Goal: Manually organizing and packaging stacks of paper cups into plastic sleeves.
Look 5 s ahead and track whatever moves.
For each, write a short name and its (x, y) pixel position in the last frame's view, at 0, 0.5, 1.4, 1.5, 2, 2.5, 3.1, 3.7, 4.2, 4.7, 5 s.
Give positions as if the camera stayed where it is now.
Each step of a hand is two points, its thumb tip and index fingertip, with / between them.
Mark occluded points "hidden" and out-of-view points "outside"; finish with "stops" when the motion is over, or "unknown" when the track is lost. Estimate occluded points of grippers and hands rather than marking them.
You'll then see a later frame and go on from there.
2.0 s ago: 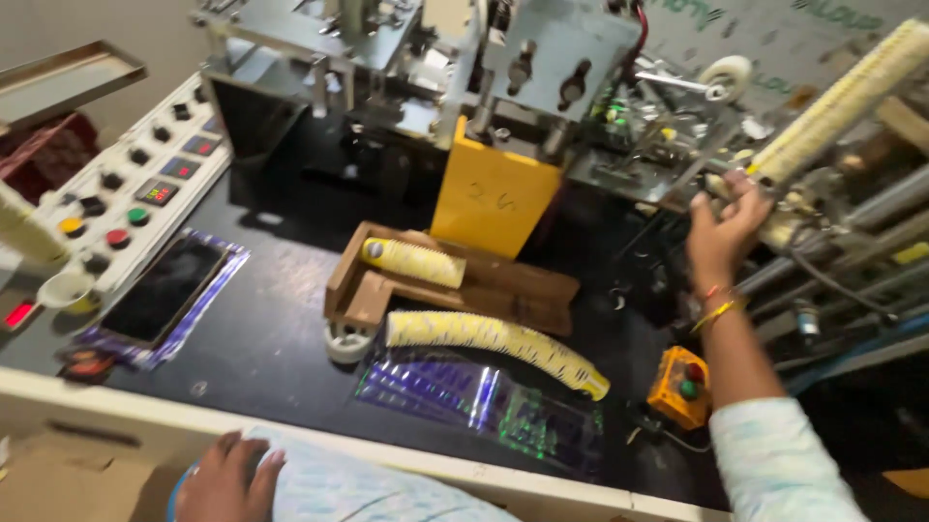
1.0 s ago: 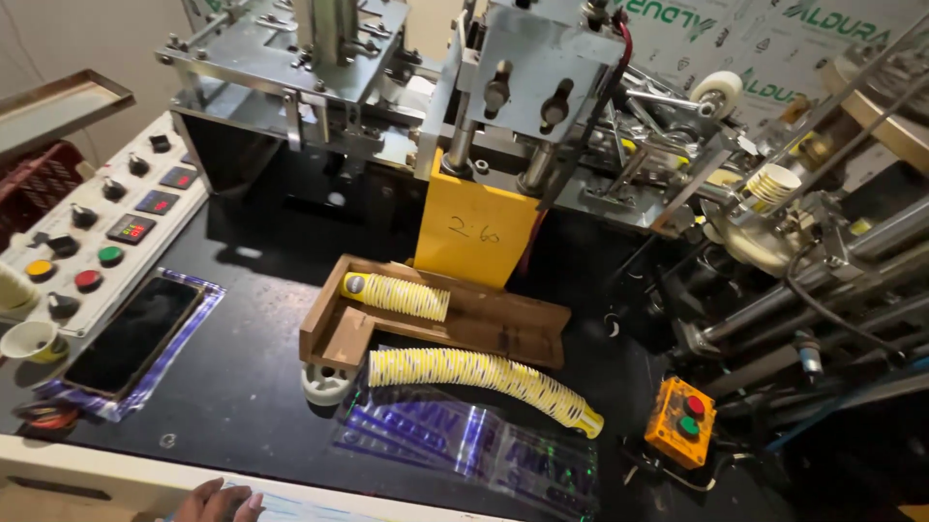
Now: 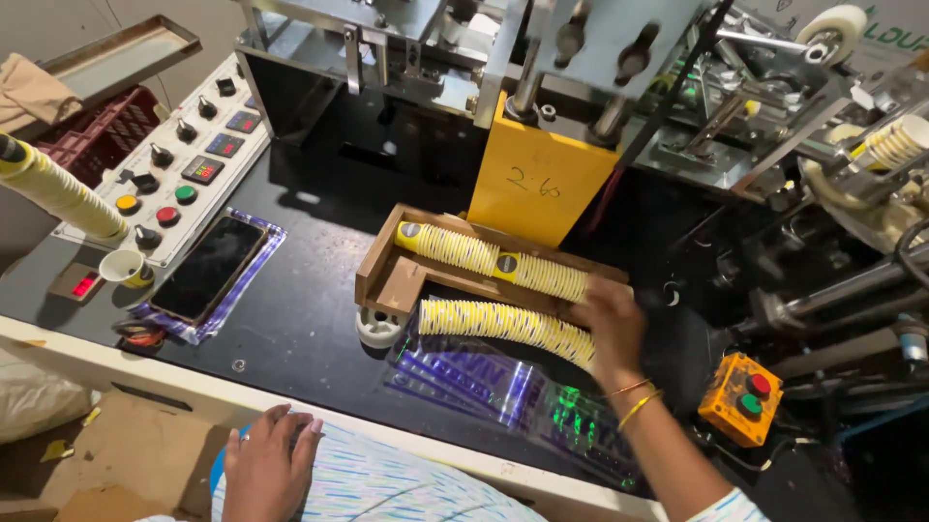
long stack of yellow paper cups: (559, 278) (542, 273) (530, 270) (514, 277) stops
short stack of yellow paper cups: hidden hidden hidden (594, 293) (605, 311) stops
clear plastic sleeve with purple print: (514, 399) (514, 399) (514, 399) (514, 399) (514, 399) (495, 401) (494, 410) (496, 410) (484, 416) (469, 379) (488, 433)
left hand: (314, 430)/(306, 419) (317, 426)/(308, 415) (315, 424)/(307, 416) (315, 424)/(306, 416) (317, 421)/(307, 416) (400, 412)/(392, 398) (412, 429)/(403, 424) (413, 432)/(403, 429) (428, 430)/(422, 385) (362, 396)/(366, 388) (365, 405)/(362, 419)
right hand: (589, 296)/(589, 281) (577, 296)/(599, 269) (562, 297)/(570, 268) (580, 304)/(572, 264) (534, 377)/(537, 363) (485, 416)/(496, 407) (492, 420)/(506, 403) (495, 417)/(506, 406) (494, 411)/(492, 394) (538, 370)/(521, 353) (488, 394)/(478, 357)

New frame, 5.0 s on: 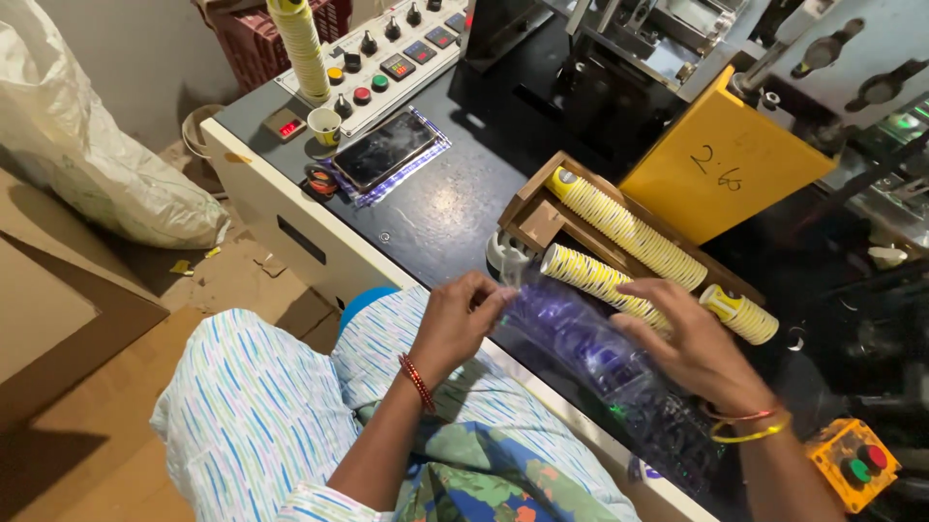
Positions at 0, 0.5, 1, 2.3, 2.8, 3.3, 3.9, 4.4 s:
clear plastic sleeve with purple print: (602, 362) (603, 363) (599, 370) (581, 375) (583, 380) (570, 413) (578, 382) (566, 388)
left hand: (509, 293)/(497, 306) (539, 315)/(538, 318) (540, 317)/(542, 309) (543, 329)/(523, 332) (546, 320)/(548, 307) (504, 294)/(501, 301) (541, 310)/(514, 287) (528, 325)/(533, 266)
right hand: (622, 326)/(621, 292) (570, 301)/(556, 292) (555, 311)/(551, 297) (547, 318)/(560, 310) (562, 316)/(563, 315) (531, 342)/(540, 348) (557, 316)/(559, 280) (550, 319)/(560, 313)

